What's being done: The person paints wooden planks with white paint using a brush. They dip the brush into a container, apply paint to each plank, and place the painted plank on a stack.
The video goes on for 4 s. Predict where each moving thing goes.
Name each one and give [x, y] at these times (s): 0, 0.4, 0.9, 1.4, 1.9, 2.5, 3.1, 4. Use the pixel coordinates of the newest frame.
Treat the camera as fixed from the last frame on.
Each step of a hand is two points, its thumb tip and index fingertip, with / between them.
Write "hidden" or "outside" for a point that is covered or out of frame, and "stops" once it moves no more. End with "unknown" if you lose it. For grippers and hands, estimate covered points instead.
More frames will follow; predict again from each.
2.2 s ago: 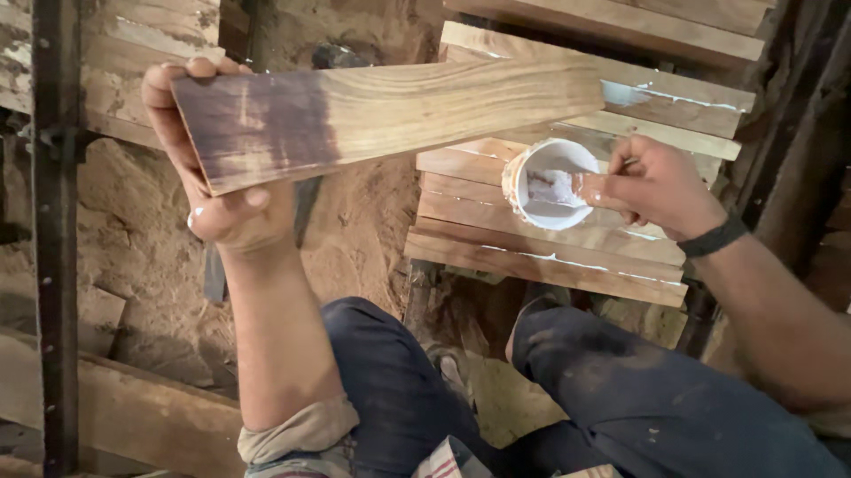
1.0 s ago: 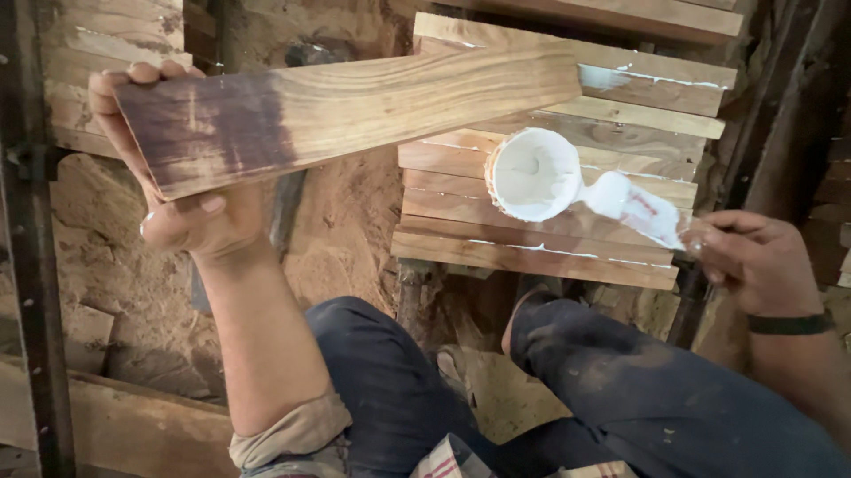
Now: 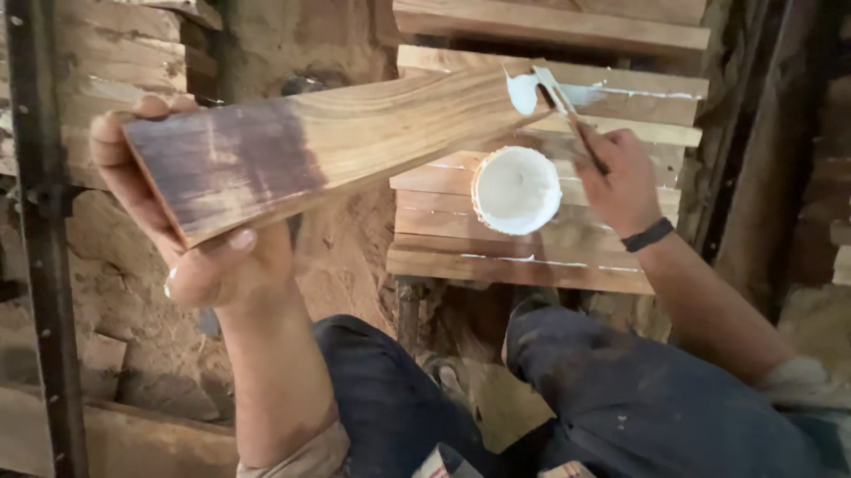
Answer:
wooden plank with dark purple end: [359, 137] [366, 130] [372, 139] [373, 144] [371, 137] [351, 127] [350, 126] [344, 126]
flat wooden spreader brush: [569, 114] [529, 132] [543, 109] [585, 66] [576, 100] [578, 119] [594, 108] [743, 151]
cup of white paint: [516, 190] [516, 190] [516, 190] [516, 190] [516, 190] [516, 190] [519, 194] [684, 141]
left hand: [234, 232]/[118, 133] [292, 218]/[157, 134] [282, 239]/[141, 146] [272, 240]/[140, 149] [259, 232]/[132, 146] [229, 202]/[119, 123] [217, 195]/[122, 126] [201, 209]/[150, 126]
right hand: [581, 158]/[580, 127] [558, 173]/[544, 137] [573, 155]/[564, 137] [584, 133]/[577, 120] [597, 143]/[593, 124] [577, 173]/[590, 143] [563, 178]/[588, 136] [782, 186]/[775, 176]

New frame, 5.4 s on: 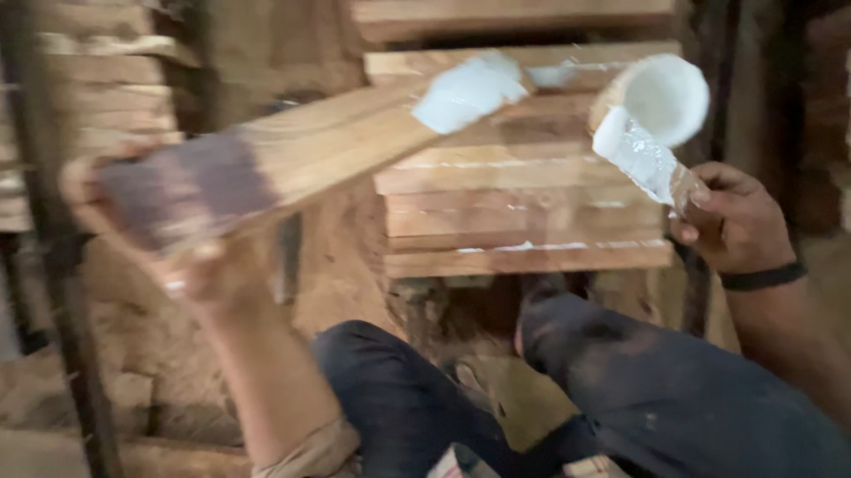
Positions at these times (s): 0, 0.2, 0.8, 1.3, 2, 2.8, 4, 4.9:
wooden plank with dark purple end: [319, 146] [334, 165] [345, 170] [354, 168] [342, 166] [331, 159] stops
flat wooden spreader brush: [652, 166] [532, 130] [452, 141] [532, 51] [528, 78] [521, 111] [514, 121] [665, 114]
left hand: [219, 239]/[107, 179] [278, 271]/[124, 188] [300, 271]/[156, 191] [311, 276]/[161, 184] [290, 274]/[152, 190] [261, 268]/[136, 182] [249, 267]/[127, 175] [260, 272]/[115, 185]
right hand: [697, 190]/[692, 184] [575, 179]/[570, 164] [507, 204]/[476, 167] [543, 131]/[520, 102] [552, 142]/[530, 99] [552, 173]/[549, 145] [547, 174]/[541, 148] [682, 113]/[692, 113]

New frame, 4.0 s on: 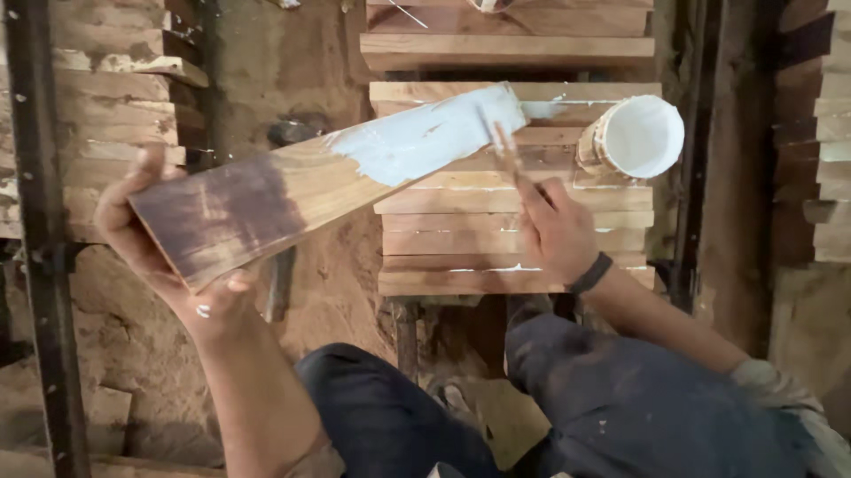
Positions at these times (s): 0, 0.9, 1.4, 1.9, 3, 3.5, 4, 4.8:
wooden plank with dark purple end: [332, 173] [330, 178] [331, 180] [327, 181] [350, 194] [346, 196] [362, 187] [358, 168]
flat wooden spreader brush: [505, 149] [646, 148] [636, 166] [608, 197] [418, 191] [487, 139] [368, 200] [350, 270]
left hand: [248, 277]/[137, 185] [258, 283]/[123, 194] [250, 285]/[124, 206] [251, 274]/[136, 187] [300, 293]/[160, 168] [308, 297]/[190, 187] [332, 285]/[156, 171] [298, 293]/[140, 149]
right hand: [536, 200]/[530, 175] [662, 148]/[671, 148] [678, 201]/[666, 196] [653, 222]/[646, 223] [463, 266]/[436, 214] [505, 215]/[481, 168] [440, 302]/[395, 238] [456, 299]/[409, 261]

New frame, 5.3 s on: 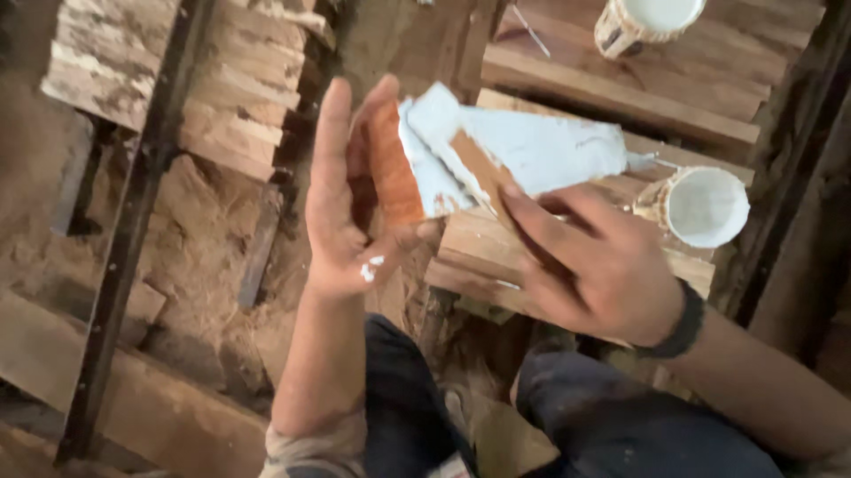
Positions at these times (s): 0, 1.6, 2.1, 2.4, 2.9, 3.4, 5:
wooden plank with dark purple end: [503, 151] [462, 134] [433, 141] [442, 133] [459, 120] [464, 117] [632, 107]
flat wooden spreader brush: [479, 166] [784, 232] [813, 203] outside [815, 186] [767, 144] hidden
cup of white paint: [695, 207] [695, 207] [688, 213] [752, 244] outside hidden hidden
plain brown wooden plank: [620, 98] [620, 98] [620, 98] [620, 98] [620, 98] [620, 98] [618, 80]
left hand: [432, 220]/[335, 85] [355, 172]/[298, 85] [276, 169]/[278, 140] unknown
right hand: [536, 222]/[522, 158] [713, 272]/[725, 270] [737, 233]/[776, 211] [813, 272]/outside outside [710, 193]/[778, 177] [809, 135]/[810, 148]

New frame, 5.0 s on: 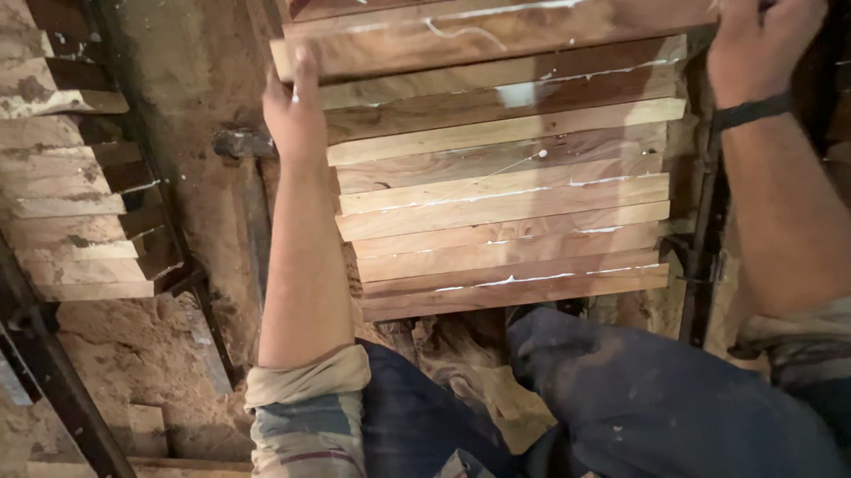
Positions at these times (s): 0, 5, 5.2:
wooden plank with dark purple end: [499, 35] [454, 100] [454, 100]
pale wooden plank with cracked end: hidden [338, 196] [334, 223]
plain brown wooden plank: [465, 5] [456, 47] [456, 47]
left hand: [303, 53]/[299, 56] [164, 306]/[81, 252] [179, 322]/[115, 281]
right hand: outside [507, 79]/[507, 86] [546, 133]/[543, 136]

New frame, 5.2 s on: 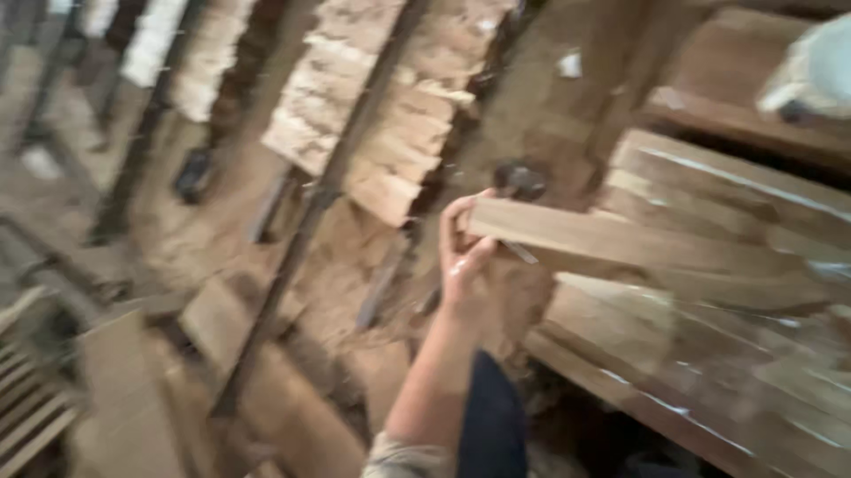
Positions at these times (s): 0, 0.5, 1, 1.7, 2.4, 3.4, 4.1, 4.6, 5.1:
flat wooden spreader brush: hidden outside outside outside [747, 270] outside [794, 241] [613, 304] [666, 266]
pale wooden plank with cracked end: [645, 250] [594, 251] [590, 255] [589, 262] [586, 260] [590, 271] [583, 264] [589, 253] [585, 259]
left hand: [489, 244]/[469, 198] [483, 277]/[461, 197] [476, 303]/[449, 223] [474, 309]/[448, 231] [493, 308]/[455, 229] [492, 314]/[454, 237] [492, 311]/[453, 235] [489, 295]/[450, 228] [490, 298]/[450, 230]
right hand: [814, 315]/[806, 316] outside unknown

